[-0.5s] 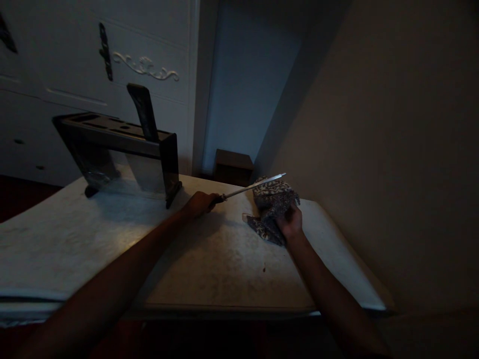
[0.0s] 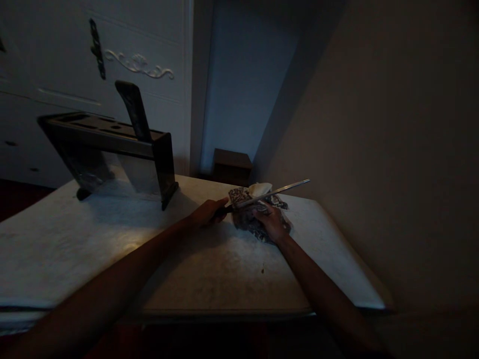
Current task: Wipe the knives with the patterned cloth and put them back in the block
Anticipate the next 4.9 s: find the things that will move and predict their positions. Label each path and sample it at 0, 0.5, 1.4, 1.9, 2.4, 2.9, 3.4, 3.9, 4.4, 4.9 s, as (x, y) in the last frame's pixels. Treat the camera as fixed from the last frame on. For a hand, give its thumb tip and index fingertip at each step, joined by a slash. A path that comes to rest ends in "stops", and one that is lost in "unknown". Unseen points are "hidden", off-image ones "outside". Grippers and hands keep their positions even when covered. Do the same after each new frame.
black-handled honing steel: (258, 198) (266, 201) (267, 205) (253, 195) (261, 199) (264, 203) (266, 204) (262, 198) stops
patterned cloth: (254, 209) (251, 211) (249, 215) stops
left hand: (229, 197)/(223, 218) (236, 203)/(228, 223) (238, 206)/(228, 226) (232, 199)/(228, 220) (238, 213)/(231, 216) (238, 217)/(231, 215) (239, 212)/(231, 218) (238, 207)/(229, 216) (238, 210)/(230, 215) (237, 205)/(228, 215)
right hand: (251, 212)/(252, 204) (246, 218)/(247, 213) (247, 215)/(245, 208) (251, 212)/(251, 209) (252, 217)/(252, 208) (251, 221)/(250, 214) (252, 219)/(252, 214) (251, 216)/(251, 209) (249, 217)/(249, 210) (252, 213)/(253, 209)

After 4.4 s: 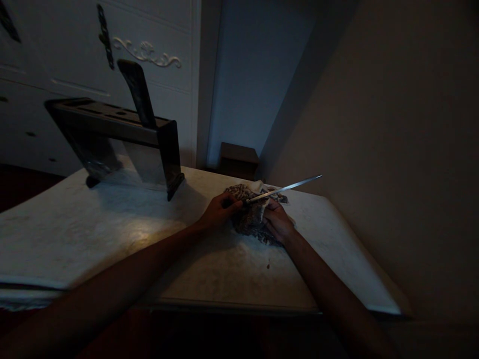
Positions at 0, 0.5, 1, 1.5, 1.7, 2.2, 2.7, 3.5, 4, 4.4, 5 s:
black-handled honing steel: (270, 193) (269, 191) (272, 203) (269, 203) (263, 201) (244, 191) (240, 184) (247, 163) (266, 172) (278, 182) (273, 181)
patterned cloth: (254, 210) (254, 211) (256, 209) (257, 209) (258, 209) (266, 206) (274, 204) (258, 206) stops
left hand: (244, 203)/(236, 208) (243, 197)/(233, 208) (244, 210)/(236, 207) (241, 207)/(237, 201) (235, 200)/(232, 196) (220, 189)/(220, 186) (218, 188)/(215, 188) (239, 193)/(235, 199) (245, 200)/(241, 204) stops
right hand: (255, 210)/(256, 203) (258, 206)/(260, 203) (256, 211)/(256, 197) (263, 203)/(263, 196) (268, 199)/(267, 195) (281, 194)/(278, 194) (292, 194)/(288, 190) (262, 205)/(262, 197) stops

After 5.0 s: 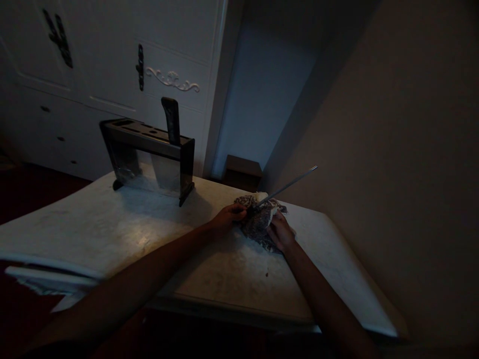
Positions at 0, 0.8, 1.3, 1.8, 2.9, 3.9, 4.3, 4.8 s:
left hand: (249, 213)/(246, 212) (249, 215)/(246, 211) (249, 215)/(246, 212) (247, 216)/(245, 213) (252, 222)/(247, 215) (254, 219)/(248, 219) (254, 218)/(249, 226) (254, 215)/(249, 224)
right hand: (264, 215)/(264, 210) (264, 215)/(264, 210) (263, 217)/(265, 212) (262, 217)/(264, 213) (255, 221)/(259, 216) (259, 218)/(259, 212) stops

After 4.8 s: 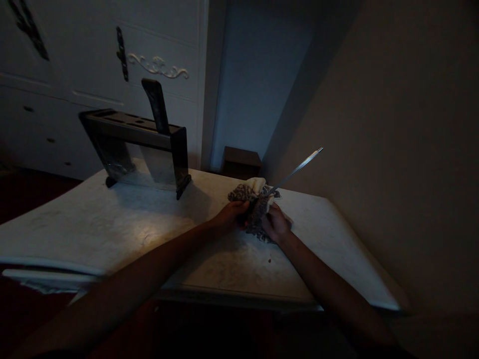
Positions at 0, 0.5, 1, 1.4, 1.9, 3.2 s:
black-handled honing steel: (280, 184) (291, 180) (273, 168) (291, 179) hidden (277, 187)
left hand: (253, 203)/(250, 213) (248, 213)/(248, 210) (247, 215)/(244, 214) (251, 219)/(247, 220) (259, 229)/(253, 230) (252, 205)/(247, 215)
right hand: (260, 209)/(259, 204) (264, 202)/(265, 198) (253, 211)/(255, 207) (265, 199)/(267, 196) unknown

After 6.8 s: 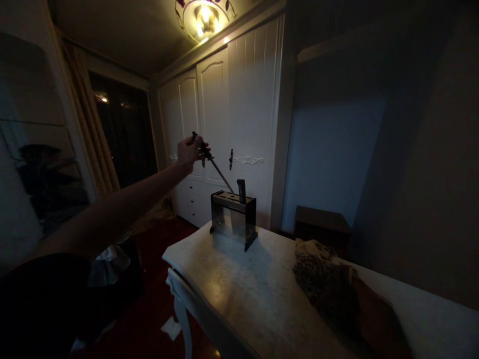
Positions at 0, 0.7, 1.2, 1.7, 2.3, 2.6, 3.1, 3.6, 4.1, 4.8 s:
black-handled honing steel: (216, 167) (218, 170) (223, 170) (232, 185) (231, 195) stops
left hand: (202, 134)/(202, 141) (208, 139)/(207, 145) (220, 140)/(219, 144) (238, 167)/(235, 170) (237, 179)/(234, 182) (237, 181)/(230, 186) (237, 185)/(229, 186) (236, 195)/(232, 189) (271, 258)/(276, 261) (271, 265)/(277, 270)
right hand: (344, 274)/(339, 273) (342, 274)/(337, 271) (345, 272)/(337, 271) (343, 269)/(335, 269) (341, 272)/(335, 266) (342, 272)/(335, 266) (340, 270)/(333, 262) (344, 269)/(334, 267) (336, 270)/(332, 267) (348, 282)/(343, 262)

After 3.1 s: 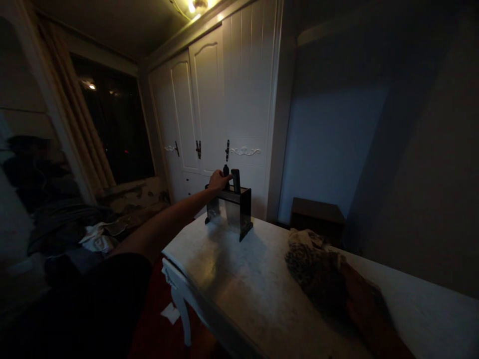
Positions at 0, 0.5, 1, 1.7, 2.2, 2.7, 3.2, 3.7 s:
patterned cloth: (316, 269) (314, 268) (303, 262) (296, 258) (295, 260) (355, 291) outside outside
left hand: (232, 176)/(224, 177) (230, 186)/(226, 179) (264, 248)/(270, 250) (265, 255)/(271, 259) (264, 251)/(268, 254) (264, 247)/(266, 249) (261, 243)/(263, 245) (257, 241)/(259, 242)
right hand: (332, 259)/(326, 251) (336, 257)/(326, 256) (329, 258)/(325, 255) (339, 269)/(335, 251) (281, 258)/(286, 232) (343, 284)/(338, 271) outside outside

